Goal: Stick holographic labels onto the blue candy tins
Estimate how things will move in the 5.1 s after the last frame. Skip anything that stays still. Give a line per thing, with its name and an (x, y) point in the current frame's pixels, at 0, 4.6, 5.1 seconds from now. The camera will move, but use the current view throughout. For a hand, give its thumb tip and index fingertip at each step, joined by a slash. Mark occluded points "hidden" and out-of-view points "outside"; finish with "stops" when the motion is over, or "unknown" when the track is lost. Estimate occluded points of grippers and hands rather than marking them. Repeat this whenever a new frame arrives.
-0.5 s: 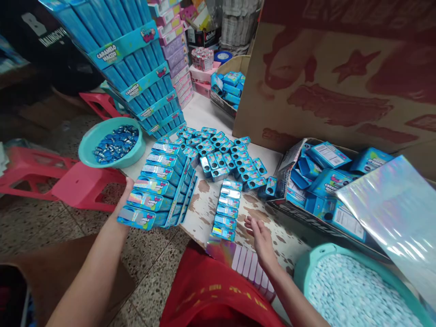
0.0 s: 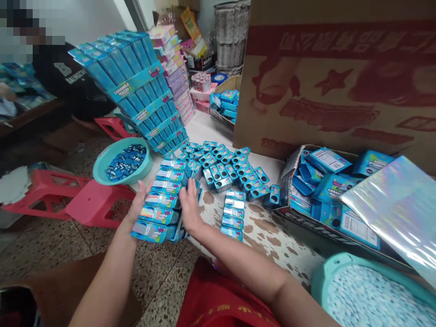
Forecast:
wide display tray of blue candy tins: (162, 202) (157, 178) (157, 178)
bunch of loose blue candy tins: (198, 154) (188, 164) (188, 164)
left hand: (141, 177)/(165, 174) (181, 150)/(187, 145) (188, 148)/(187, 144)
right hand: (183, 189)/(193, 177) (191, 165)/(197, 165) (193, 164)/(198, 164)

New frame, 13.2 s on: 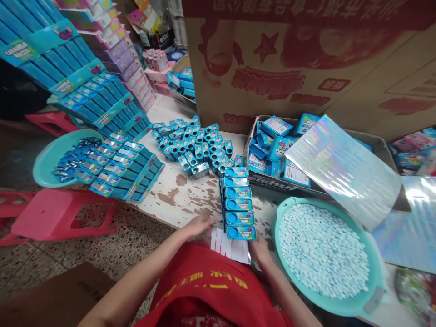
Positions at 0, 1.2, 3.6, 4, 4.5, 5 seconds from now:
small sheet of holographic labels: (230, 246) (233, 258) (225, 249) (230, 251) (230, 251) (224, 255)
left hand: (215, 216)/(212, 219) (225, 250)/(223, 254) (219, 200)/(224, 204) (211, 235)/(212, 239) (212, 231)/(211, 236) (215, 251)/(221, 246)
right hand: (244, 230)/(244, 228) (241, 257)/(241, 250) unknown

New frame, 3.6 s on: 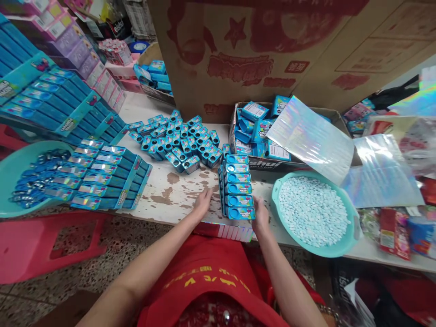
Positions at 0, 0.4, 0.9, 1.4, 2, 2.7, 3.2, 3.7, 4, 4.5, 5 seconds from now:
small sheet of holographic labels: (228, 232) (233, 233) (234, 233) (231, 234) (231, 234) (230, 233) (235, 230) stops
holographic label strip: hidden hidden hidden (228, 235) (238, 211) stops
left hand: (215, 189)/(220, 192) (213, 224)/(214, 227) (213, 219)/(213, 225) (222, 234)/(225, 228) (227, 209)/(228, 207) (206, 225)/(207, 222) (204, 221)/(205, 227) (204, 219)/(206, 224) (209, 222)/(210, 221) (208, 219)/(208, 222) (208, 218)/(209, 222)

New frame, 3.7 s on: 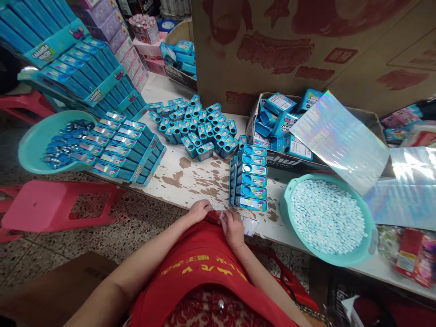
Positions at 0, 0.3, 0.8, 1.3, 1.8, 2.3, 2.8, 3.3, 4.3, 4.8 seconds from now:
right hand: (222, 216)/(222, 210) (221, 216)/(221, 208) (220, 218)/(217, 211) (219, 217)/(218, 209) (220, 212)/(218, 206) (221, 212)/(219, 205) (221, 212)/(220, 206) (223, 220)/(219, 207) (222, 220)/(219, 222) (218, 214)/(218, 214)

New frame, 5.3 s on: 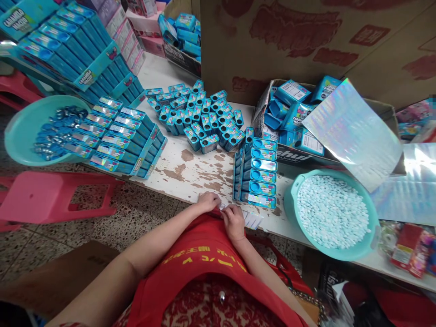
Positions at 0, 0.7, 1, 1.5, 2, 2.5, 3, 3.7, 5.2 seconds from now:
small sheet of holographic labels: (245, 218) (235, 214) (246, 218) (237, 214) (246, 215) stops
holographic label strip: hidden hidden hidden hidden (246, 205) (258, 190) (264, 189) (264, 192) (270, 192)
left hand: (220, 200)/(219, 204) (220, 201)/(219, 204) (220, 202)/(219, 205) (220, 200)/(220, 203) (241, 205)/(240, 209) (249, 182)/(248, 187) (249, 199)/(259, 194) (243, 193)/(252, 191) (232, 183)/(231, 173)
right hand: (223, 210)/(222, 211) (231, 213)/(230, 210) (224, 207)/(222, 207) (227, 222)/(225, 226) (255, 207)/(253, 212) (274, 190)/(271, 195) (279, 187)/(274, 192) (277, 188)/(275, 193) (284, 192)/(282, 198)

